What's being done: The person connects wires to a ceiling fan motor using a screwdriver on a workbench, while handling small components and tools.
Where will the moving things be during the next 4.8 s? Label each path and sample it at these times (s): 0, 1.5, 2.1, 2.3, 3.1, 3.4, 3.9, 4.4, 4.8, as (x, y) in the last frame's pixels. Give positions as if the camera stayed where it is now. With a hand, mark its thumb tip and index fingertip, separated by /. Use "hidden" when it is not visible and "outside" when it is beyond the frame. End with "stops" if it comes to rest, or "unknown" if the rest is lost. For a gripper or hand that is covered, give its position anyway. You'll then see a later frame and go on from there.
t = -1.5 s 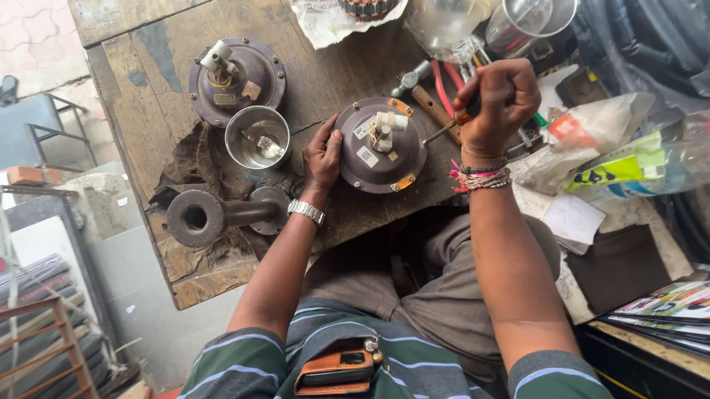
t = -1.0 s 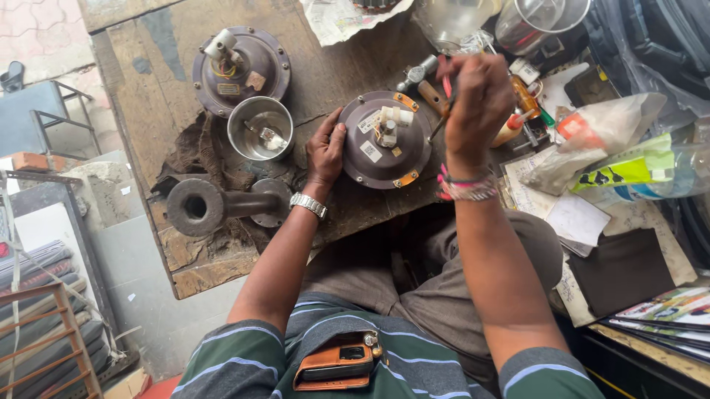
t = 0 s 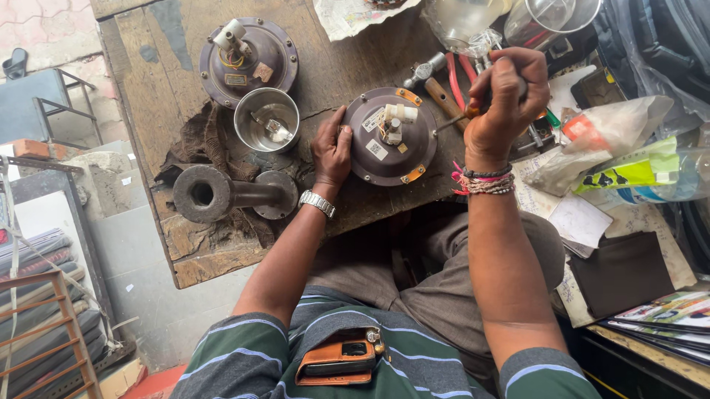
right hand: (507, 60)/(497, 63) (502, 80)/(490, 92) (506, 67)/(493, 74) (471, 66)/(471, 86) (499, 74)/(494, 74) (486, 66)/(481, 72) (486, 76)/(487, 70) (496, 73)/(492, 81) (486, 96)/(520, 93)

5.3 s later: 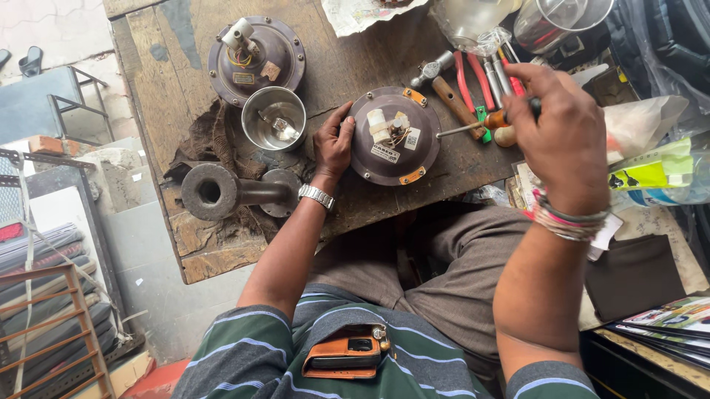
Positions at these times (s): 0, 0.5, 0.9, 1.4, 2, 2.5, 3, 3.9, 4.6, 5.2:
screwdriver with black and orange handle: (494, 120) (489, 122) (511, 125) (458, 141) hidden hidden hidden (449, 140) stops
small metal bolt: (438, 135) (438, 135) (438, 135) (438, 135) (435, 142) hidden hidden (389, 191) hidden hidden
left hand: (351, 118)/(349, 102) (351, 118)/(349, 103) (351, 118)/(349, 104) (356, 125)/(340, 101) (370, 176)/(362, 166) (363, 167)/(351, 165) (365, 171)/(349, 159) (386, 190)/(394, 183) (335, 140)/(330, 139) (362, 92)/(360, 85)
right hand: (504, 97)/(513, 70) (503, 111)/(501, 91) (523, 117)/(531, 103) (473, 170)/(460, 156) (431, 143)/(441, 132) (429, 153)/(435, 144) (433, 150)/(436, 141) (395, 189)/(397, 181) (417, 175)/(431, 157) (446, 154)/(459, 138)

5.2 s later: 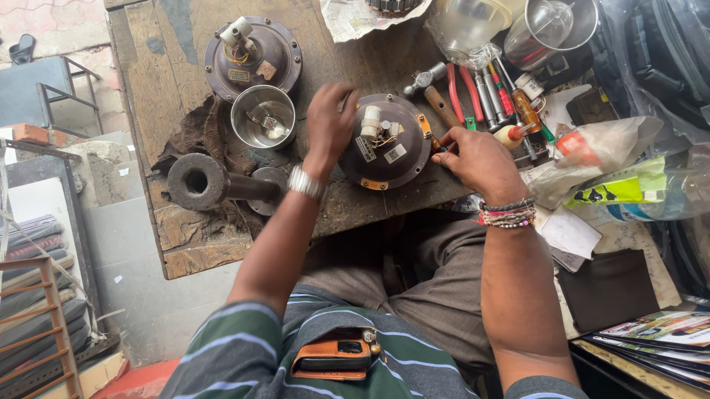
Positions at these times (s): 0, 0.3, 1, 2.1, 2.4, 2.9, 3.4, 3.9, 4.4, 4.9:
small green screwdriver: (546, 132) (546, 132) (546, 132) (546, 132) (546, 132) (546, 132) (538, 122) (530, 112) (521, 101) (481, 114)
left hand: (356, 97)/(354, 91) (392, 98)/(397, 88) (385, 98)/(392, 87) (382, 133)/(358, 104) (387, 143)/(376, 107) (381, 141)/(378, 138) (386, 145)/(382, 135) (378, 142)/(375, 131) (393, 123)/(381, 85) (402, 140)/(389, 114)
right hand: (434, 158)/(447, 145) (433, 161)/(447, 144) (434, 164)/(447, 148) (437, 163)/(449, 146) (439, 163)/(450, 148) (443, 162)/(455, 148) (561, 114)/(560, 104) (545, 120)/(547, 117) (539, 103)/(540, 101) (490, 101)/(497, 103)

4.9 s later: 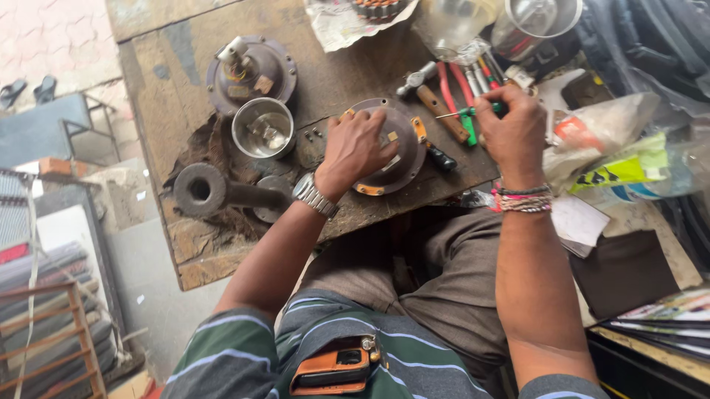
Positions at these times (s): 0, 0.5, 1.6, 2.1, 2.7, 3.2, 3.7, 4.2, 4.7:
round ceiling fan motor with orange tabs: (379, 146) (380, 150) (371, 125) stops
small green screwdriver: (472, 111) (471, 110) (419, 125) (424, 124) (420, 132) (416, 132) (410, 131) stops
left hand: (395, 143)/(380, 119) (395, 151)/(379, 124) (367, 134)/(360, 124) stops
right hand: (477, 97)/(485, 99) (476, 102)/(483, 102) (428, 132)/(423, 117) (417, 122)/(420, 119) (409, 131)/(411, 131) (406, 129)/(406, 134) (406, 128)/(403, 140) (399, 128)/(407, 122) (398, 136)/(401, 129)

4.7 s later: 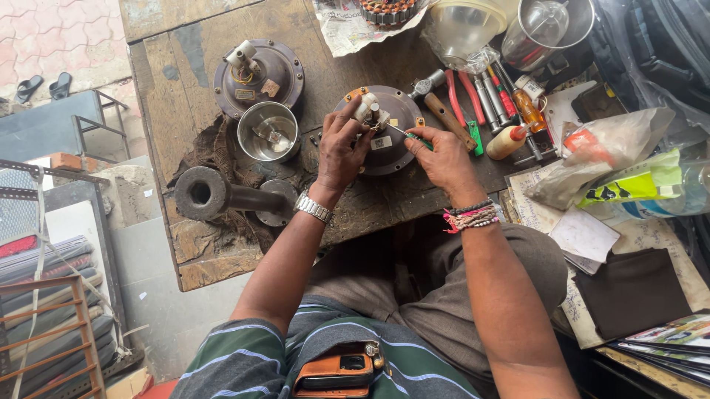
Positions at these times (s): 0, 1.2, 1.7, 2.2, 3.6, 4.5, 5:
left hand: (372, 135)/(365, 131) (371, 136)/(364, 132) (372, 139)/(366, 134) (371, 137)/(364, 134) (370, 138)/(364, 134) (364, 133)/(365, 127) (357, 131)/(360, 124)
right hand: (407, 142)/(409, 134) (412, 138)/(402, 151) (402, 145)/(410, 132) (399, 142)/(415, 125) (397, 143)/(416, 125) (401, 141)/(412, 131) (399, 141)/(411, 132)

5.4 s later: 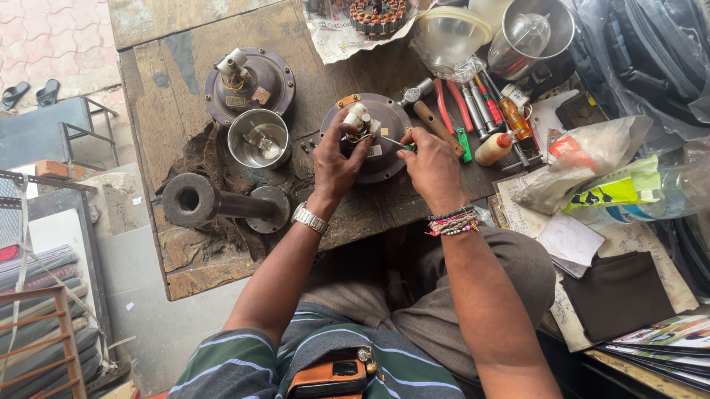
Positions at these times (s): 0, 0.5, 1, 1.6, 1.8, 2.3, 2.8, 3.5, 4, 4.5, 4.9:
left hand: (369, 141)/(355, 133) (366, 142)/(355, 134) (367, 142)/(351, 111) (368, 142)/(355, 132) (368, 142)/(355, 132) (368, 142)/(356, 131) (367, 142)/(355, 131) (367, 143)/(354, 134) (366, 141)/(353, 132) (368, 144)/(356, 129) (367, 144)/(364, 134)

